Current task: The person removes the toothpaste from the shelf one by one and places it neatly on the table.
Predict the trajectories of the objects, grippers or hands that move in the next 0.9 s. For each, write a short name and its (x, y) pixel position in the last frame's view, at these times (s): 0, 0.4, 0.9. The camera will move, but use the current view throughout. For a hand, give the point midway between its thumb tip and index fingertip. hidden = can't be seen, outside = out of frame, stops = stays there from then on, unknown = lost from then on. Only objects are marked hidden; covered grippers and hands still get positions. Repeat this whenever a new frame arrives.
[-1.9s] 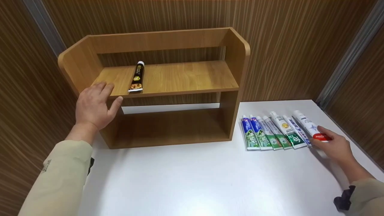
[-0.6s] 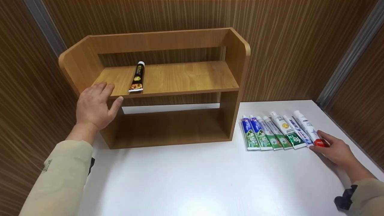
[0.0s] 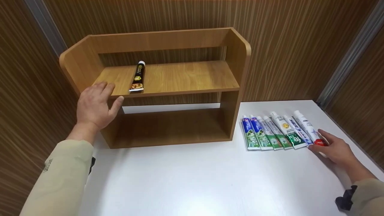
right hand: (318, 135) (312, 127) unknown

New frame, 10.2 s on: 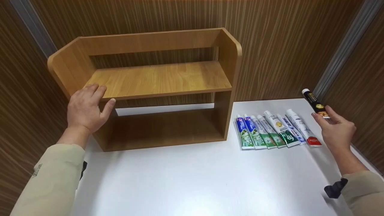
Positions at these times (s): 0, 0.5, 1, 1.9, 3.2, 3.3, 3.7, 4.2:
black and gold toothpaste tube: (316, 104) (315, 110) (314, 119) (313, 125) (313, 126) (313, 126) (313, 126) hidden
right hand: (323, 108) (323, 113) (321, 119) (319, 126) (322, 130) stops

